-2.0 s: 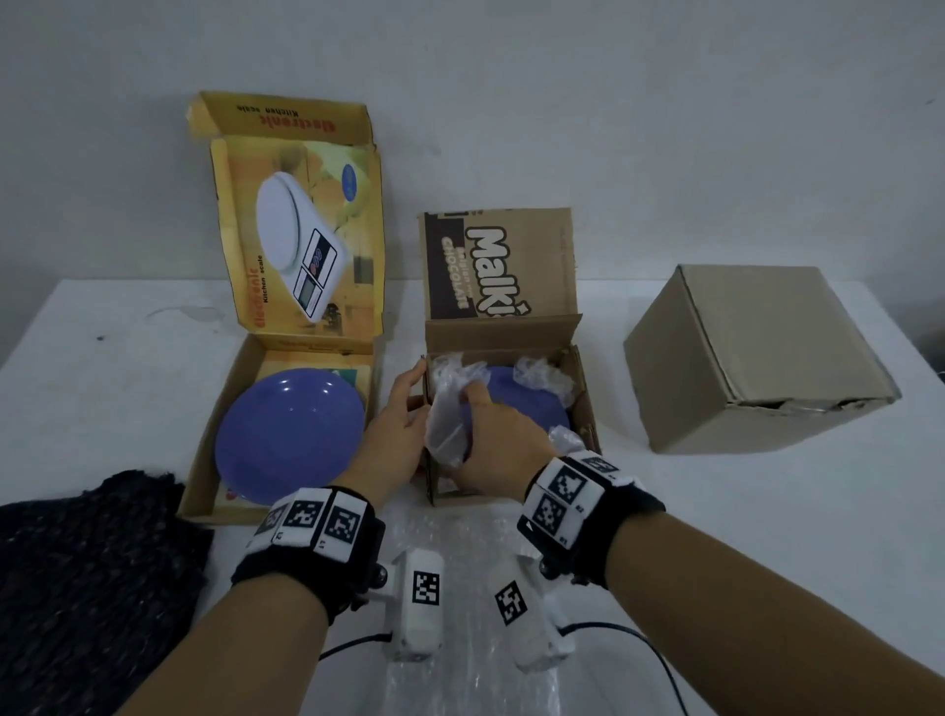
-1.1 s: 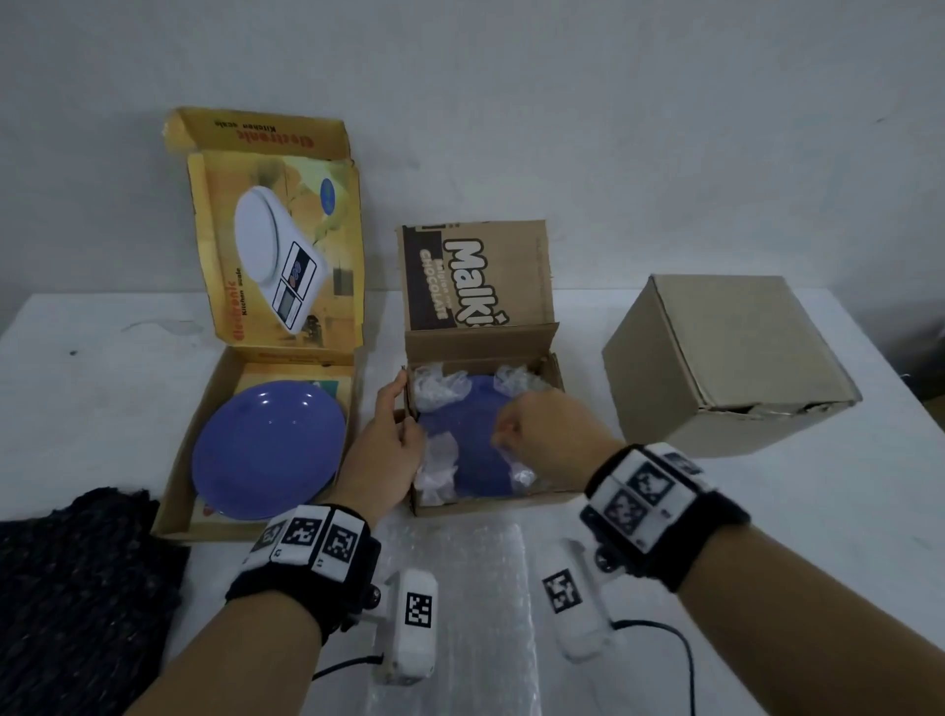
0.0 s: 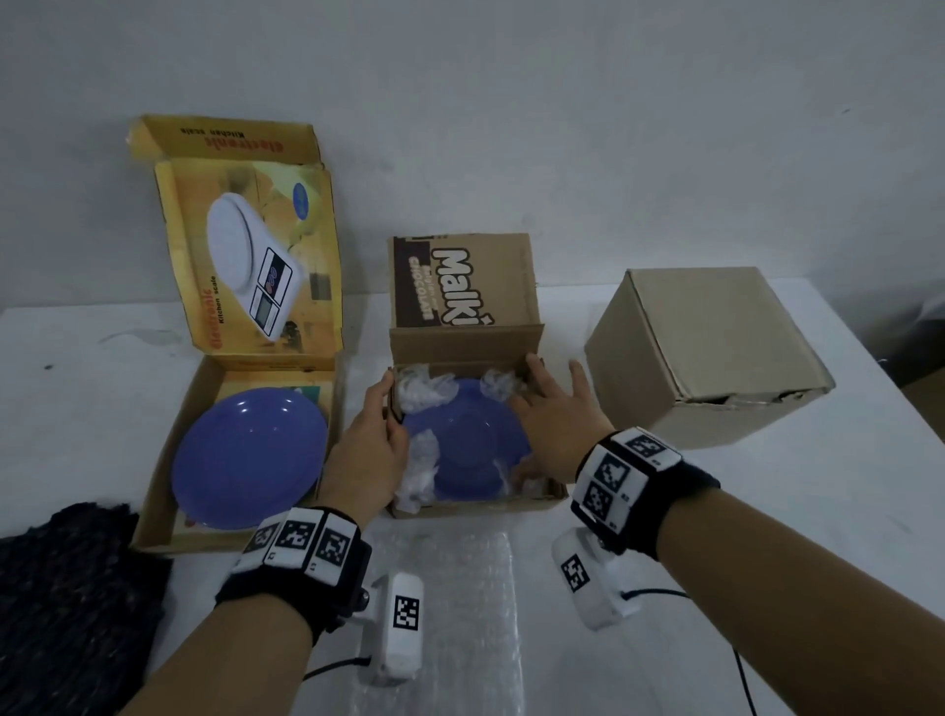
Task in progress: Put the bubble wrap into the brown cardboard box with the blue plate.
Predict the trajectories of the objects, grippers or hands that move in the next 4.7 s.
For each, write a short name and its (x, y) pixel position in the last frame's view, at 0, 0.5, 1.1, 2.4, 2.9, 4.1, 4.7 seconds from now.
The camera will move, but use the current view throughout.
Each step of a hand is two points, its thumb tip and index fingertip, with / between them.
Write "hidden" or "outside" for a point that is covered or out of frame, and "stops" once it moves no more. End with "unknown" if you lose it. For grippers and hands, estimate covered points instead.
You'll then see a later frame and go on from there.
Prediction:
clear bubble wrap sheet: (444, 626) (440, 660) (477, 498) (461, 426) (466, 428) (468, 426) (456, 427)
left hand: (397, 417)/(390, 367) (396, 432)/(388, 389) (397, 436)/(387, 399) (434, 464)/(430, 387) (432, 475)/(428, 397) (416, 444)/(421, 377) (411, 421)/(401, 363)
right hand: (503, 462)/(501, 386) (442, 553)/(432, 529) (532, 443)/(519, 424) (440, 466)/(430, 390) (491, 463)/(455, 387) (515, 486)/(481, 386) (445, 430)/(446, 356)

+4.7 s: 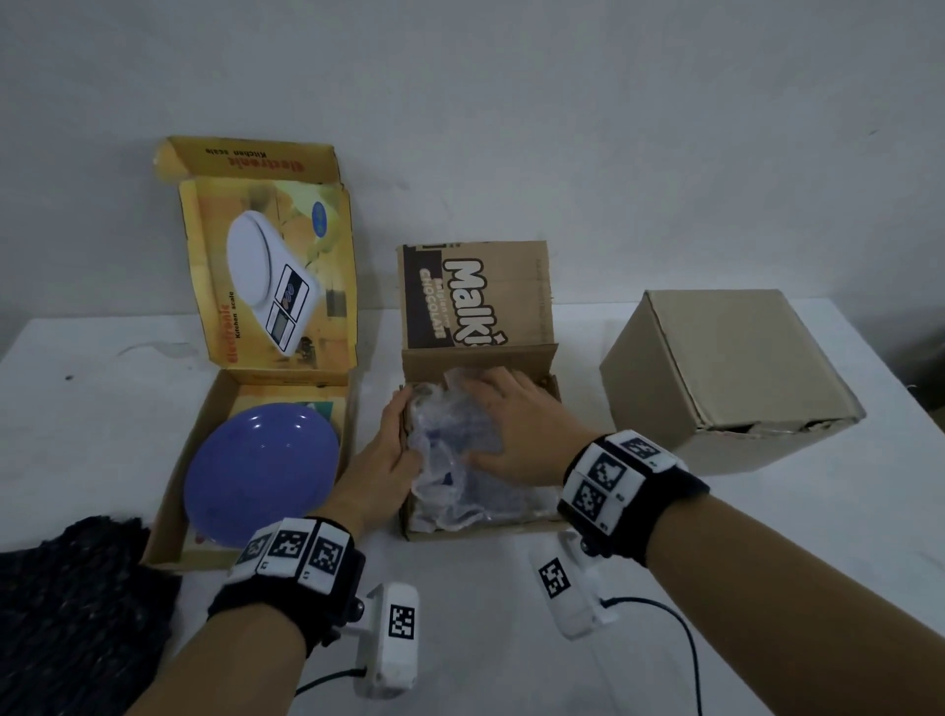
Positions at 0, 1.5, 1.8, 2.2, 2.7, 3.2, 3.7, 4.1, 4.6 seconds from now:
clear bubble wrap sheet: (470, 450) (472, 447) (464, 451) (475, 454) (483, 470) (483, 470) hidden hidden hidden
left hand: (424, 442)/(415, 382) (399, 436)/(408, 383) (404, 435)/(411, 385) (414, 433)/(413, 386) (409, 431)/(409, 381) (398, 402)/(416, 391) (444, 472)/(411, 400) stops
right hand: (458, 452)/(460, 375) (420, 462)/(445, 397) (430, 436)/(457, 386) (537, 485)/(495, 393) (515, 363)/(523, 307) (551, 372)/(540, 397) (529, 456)/(575, 440) (490, 550)/(530, 514) (497, 542)/(503, 560)

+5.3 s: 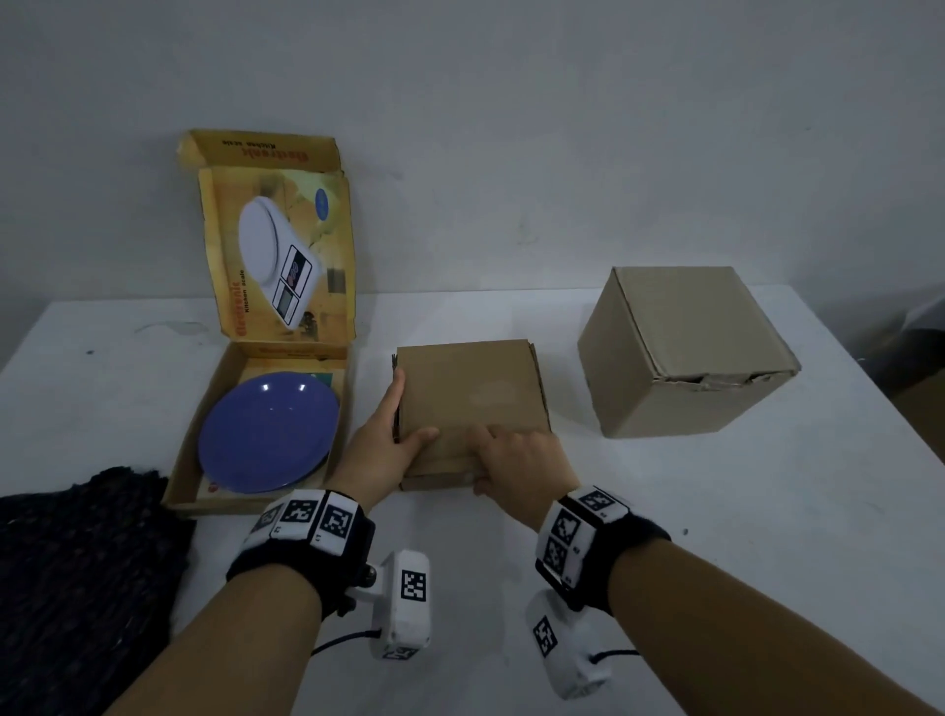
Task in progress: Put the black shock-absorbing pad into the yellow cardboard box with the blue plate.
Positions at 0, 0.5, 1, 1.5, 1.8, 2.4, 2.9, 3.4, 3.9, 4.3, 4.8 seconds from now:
yellow kitchen scale box: (289, 345) (289, 345) (289, 345) (289, 345) (289, 345) (263, 339) (269, 337) (254, 338) stops
blue plate: (269, 431) (269, 431) (269, 431) (269, 431) (269, 431) (296, 402) (298, 407) (247, 424) (244, 431) stops
stack of black pads: (92, 589) (92, 589) (92, 589) (83, 617) (131, 603) (292, 599) (275, 624) (289, 615) stops
black pad piece: hidden hidden hidden hidden hidden hidden hidden hidden (298, 416) (307, 403) (292, 394)
left hand: (437, 423)/(397, 362) (270, 429)/(283, 407) (157, 452)/(159, 424) (138, 432)/(160, 411) (124, 445)/(142, 423) (213, 433)/(215, 395) (243, 429)/(225, 372) (172, 429)/(179, 377) (169, 442)/(180, 388) (176, 437)/(178, 390) (212, 429)/(203, 383)
right hand: (470, 478)/(479, 441) (412, 460)/(421, 435) (299, 485)/(274, 476) outside/(48, 571) (162, 634)/(112, 601) (368, 616)/(276, 578) (218, 668)/(207, 581) (262, 613)/(253, 591) (288, 426)/(307, 414) (293, 353)/(291, 380) (310, 415)/(292, 390)

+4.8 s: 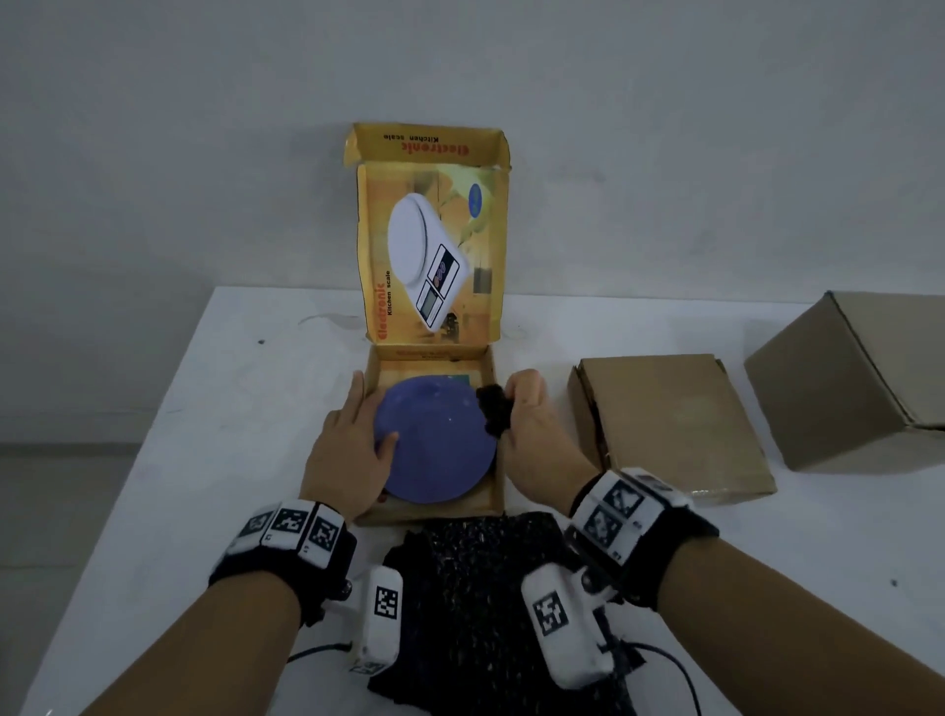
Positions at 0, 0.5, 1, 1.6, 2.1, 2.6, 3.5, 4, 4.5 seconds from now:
black pad piece: (495, 407) (470, 496) (469, 500) (480, 494) stops
black pad piece: hidden hidden hidden (477, 556) (509, 436) (531, 401) (461, 370) stops
right hand: (515, 431)/(504, 406) (487, 486)/(470, 484) (512, 528)/(501, 528) (489, 574)/(520, 545) (489, 438)/(521, 387) (523, 340)/(529, 382) (478, 393)/(470, 378) (487, 396)/(480, 392) (473, 644)/(458, 570)

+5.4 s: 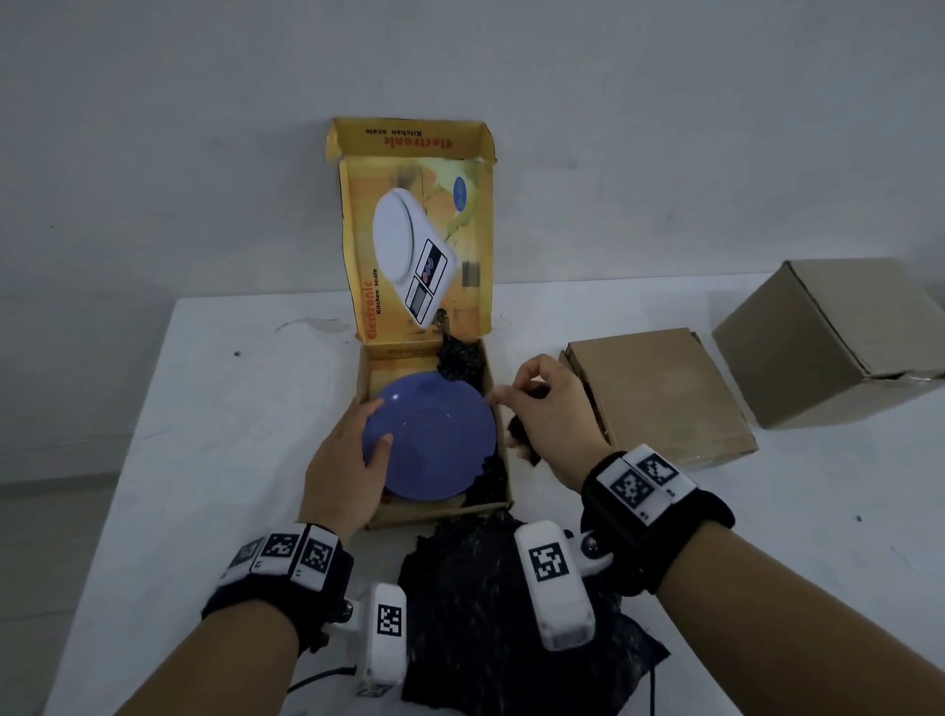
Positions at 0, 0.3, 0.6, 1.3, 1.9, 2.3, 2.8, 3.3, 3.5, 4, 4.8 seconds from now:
black pad piece: (524, 425) (484, 423) (456, 503) (441, 502) (455, 500) stops
black pad piece: hidden hidden hidden hidden (502, 637) (534, 463) (520, 415) (439, 434) (404, 486) (391, 504) (401, 504)
left hand: (387, 431)/(380, 398) (379, 428)/(381, 399) (375, 435)/(381, 397) (375, 431)/(375, 391) (375, 434)/(378, 397) (376, 433)/(381, 398) (375, 425)/(375, 392) (355, 431)/(378, 398) (363, 422)/(379, 395) (370, 423)/(378, 392) (371, 427)/(350, 386)
right hand: (496, 383)/(525, 397) (494, 438)/(487, 415) (455, 510)/(450, 494) (478, 501)/(448, 507) (501, 589)/(515, 566) (547, 417)/(518, 402) (485, 350)/(491, 387) (448, 435)/(438, 414) (422, 493)/(403, 487) (419, 500)/(402, 512) (491, 607)/(474, 591)

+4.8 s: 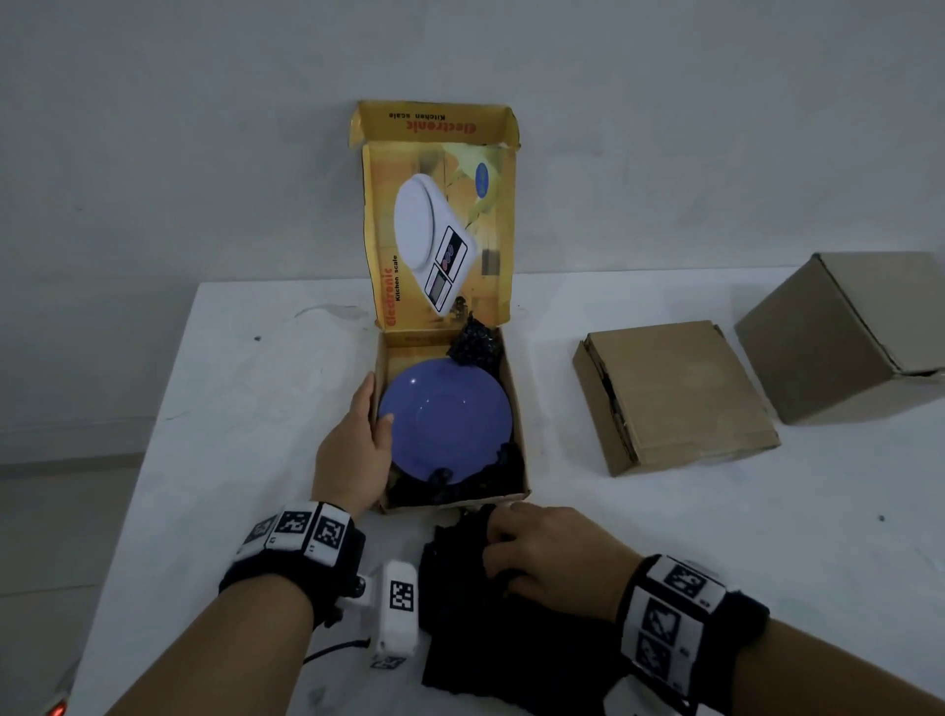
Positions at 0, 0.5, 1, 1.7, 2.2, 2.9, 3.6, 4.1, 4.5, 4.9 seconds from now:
black pad piece: (480, 554) (539, 408) (455, 330) (397, 362) (408, 351) stops
black pad piece: hidden hidden hidden hidden hidden (515, 502) (462, 277) (442, 335) stops
left hand: (389, 413)/(369, 372) (390, 410)/(368, 373) (374, 390)/(371, 360) stops
right hand: (507, 593)/(490, 577) (534, 385)/(528, 381) (457, 366)/(462, 325) (419, 350)/(390, 339) (433, 475)/(438, 455) (523, 457)/(523, 449) (465, 322)/(460, 283) (462, 352)/(434, 340) (457, 349)/(435, 348) (468, 353)/(432, 339)

